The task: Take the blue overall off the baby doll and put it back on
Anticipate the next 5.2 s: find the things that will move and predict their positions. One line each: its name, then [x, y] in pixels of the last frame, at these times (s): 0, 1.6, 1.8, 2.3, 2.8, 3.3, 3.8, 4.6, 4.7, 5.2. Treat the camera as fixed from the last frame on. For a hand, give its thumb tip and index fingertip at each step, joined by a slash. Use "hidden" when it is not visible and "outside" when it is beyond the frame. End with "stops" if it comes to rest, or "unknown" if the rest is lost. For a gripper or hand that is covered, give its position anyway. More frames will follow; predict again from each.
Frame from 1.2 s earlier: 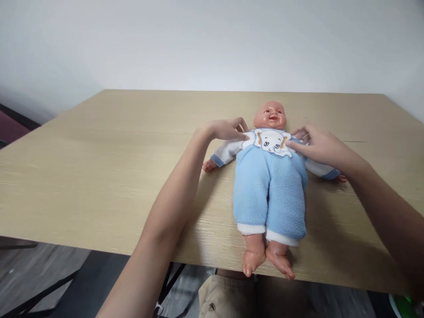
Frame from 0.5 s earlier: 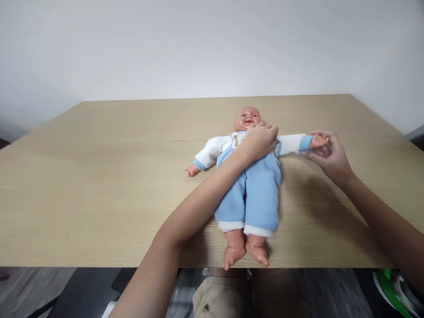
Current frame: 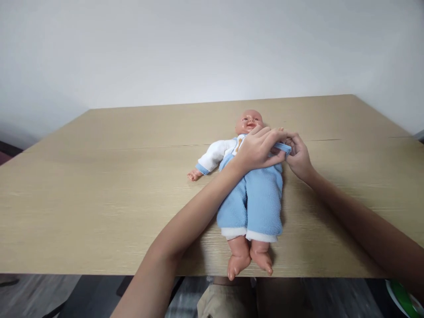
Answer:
left hand: [284, 152]/[283, 143] [262, 131]/[258, 138] [262, 132]/[258, 137] [260, 136]/[259, 132] [263, 139]/[263, 138] [262, 137]/[258, 135] [226, 161]/[223, 163] [223, 152]/[220, 151] [230, 149]/[227, 148] [283, 165]/[282, 144]

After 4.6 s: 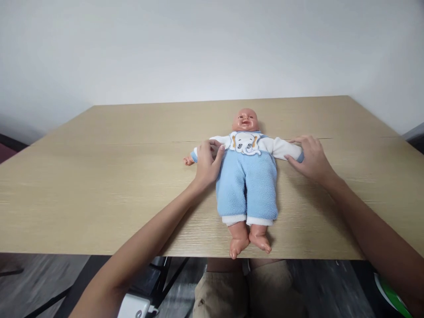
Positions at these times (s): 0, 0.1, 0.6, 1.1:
left hand: [222, 147]/[219, 147] [228, 145]/[226, 144] [278, 160]/[278, 141] [276, 147]/[275, 136]
right hand: [286, 155]/[288, 144] [287, 157]/[289, 144] [287, 159]/[293, 146] [286, 160]/[300, 132]

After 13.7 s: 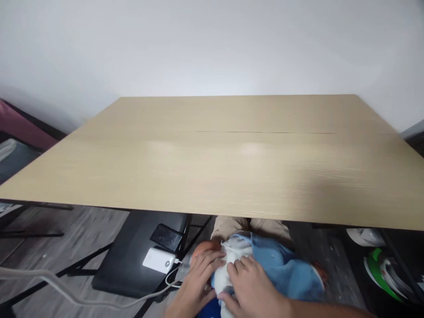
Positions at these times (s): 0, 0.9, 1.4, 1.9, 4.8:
right hand: [219, 303]/[226, 278] [293, 310]/outside [288, 290]/[283, 285] [238, 241]/[234, 235] [302, 270]/[305, 282]

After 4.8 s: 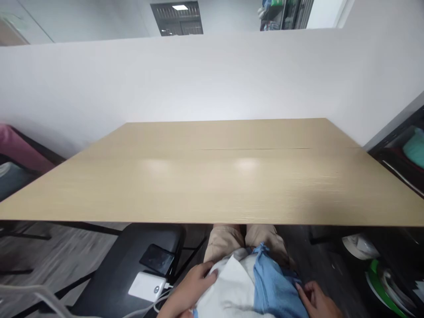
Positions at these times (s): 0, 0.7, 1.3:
baby doll in white top: [246, 290] [247, 297] [248, 300]
left hand: [219, 271]/[219, 278] [221, 268]/[221, 276] [223, 261]/[221, 279]

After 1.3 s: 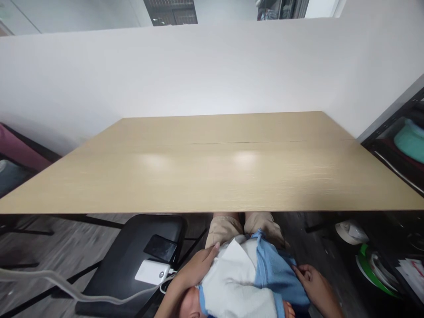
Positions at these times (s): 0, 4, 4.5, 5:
baby doll in white top: [246, 278] [249, 182] [246, 168] [244, 163]
left hand: [223, 245]/[221, 261] [231, 131]/[250, 128] [233, 123]/[248, 127] unknown

